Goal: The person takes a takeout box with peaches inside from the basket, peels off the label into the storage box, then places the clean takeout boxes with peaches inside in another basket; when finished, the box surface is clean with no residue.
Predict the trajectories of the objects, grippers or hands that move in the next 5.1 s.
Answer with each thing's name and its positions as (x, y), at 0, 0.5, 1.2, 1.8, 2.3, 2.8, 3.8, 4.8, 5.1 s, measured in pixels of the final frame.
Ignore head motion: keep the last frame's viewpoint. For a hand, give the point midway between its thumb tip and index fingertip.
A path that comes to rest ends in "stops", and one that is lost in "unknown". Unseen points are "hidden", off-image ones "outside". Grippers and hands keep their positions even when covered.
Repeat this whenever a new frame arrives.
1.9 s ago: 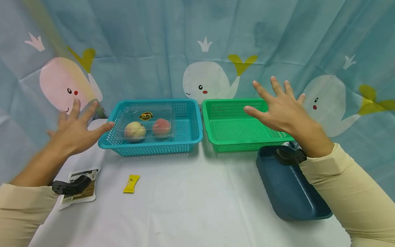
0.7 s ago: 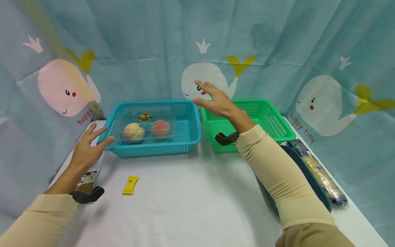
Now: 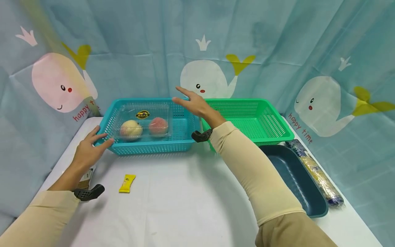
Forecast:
clear plastic takeout box with two peaches: (144, 123) (144, 123) (143, 123) (142, 122) (145, 119) (151, 115) (171, 148) (185, 179) (186, 181)
round black and gold label sticker: (143, 115) (143, 115) (142, 114) (141, 113) (145, 111) (151, 104) (173, 137) (187, 169) (186, 172)
right hand: (170, 92) (161, 99) (157, 113) (157, 110) (165, 107) (175, 102) (207, 135) (214, 168) (213, 171)

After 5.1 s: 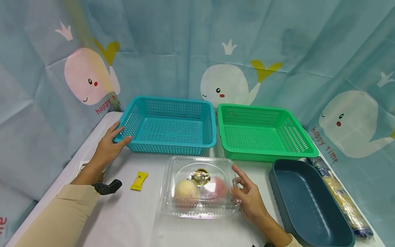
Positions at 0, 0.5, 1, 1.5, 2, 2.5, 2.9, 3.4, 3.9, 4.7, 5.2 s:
left hand: (120, 131) (118, 127) (117, 126) (126, 137) (141, 151) (157, 165) (166, 171) (170, 175) stops
right hand: (228, 179) (227, 179) (227, 179) (227, 180) (226, 180) (227, 180) (227, 180) (226, 180) (233, 171) (215, 153) (200, 161)

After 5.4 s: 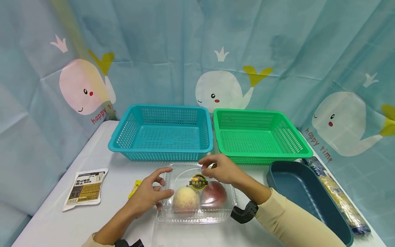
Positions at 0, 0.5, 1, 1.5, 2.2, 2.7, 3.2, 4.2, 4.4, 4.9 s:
round black and gold label sticker: (198, 182) (198, 182) (198, 182) (198, 181) (207, 176) (221, 174) (242, 172) (286, 186) (288, 188) (285, 192)
right hand: (196, 170) (194, 175) (195, 178) (197, 176) (204, 171) (218, 167) (241, 165) (288, 182) (291, 186) (286, 192)

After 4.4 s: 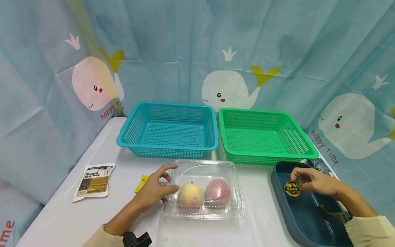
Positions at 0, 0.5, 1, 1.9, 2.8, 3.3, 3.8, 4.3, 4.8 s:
clear plastic takeout box with two peaches: (204, 190) (204, 189) (203, 189) (204, 188) (204, 188) (204, 188) (203, 189) (201, 189) (207, 177)
left hand: (174, 179) (174, 178) (173, 178) (173, 178) (174, 177) (174, 177) (173, 178) (169, 177) (169, 162)
right hand: (295, 186) (289, 192) (282, 191) (285, 185) (311, 134) (313, 137) (303, 146) (303, 150) (302, 150)

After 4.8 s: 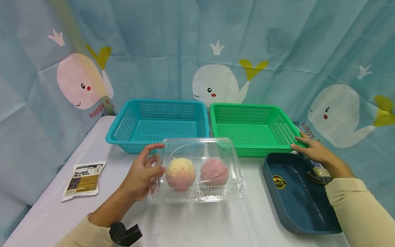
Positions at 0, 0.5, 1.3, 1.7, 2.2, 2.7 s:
clear plastic takeout box with two peaches: (197, 170) (218, 139) (256, 117) (261, 120) (261, 129) (261, 132)
left hand: (159, 157) (179, 124) (227, 101) (237, 104) (240, 115) (238, 121)

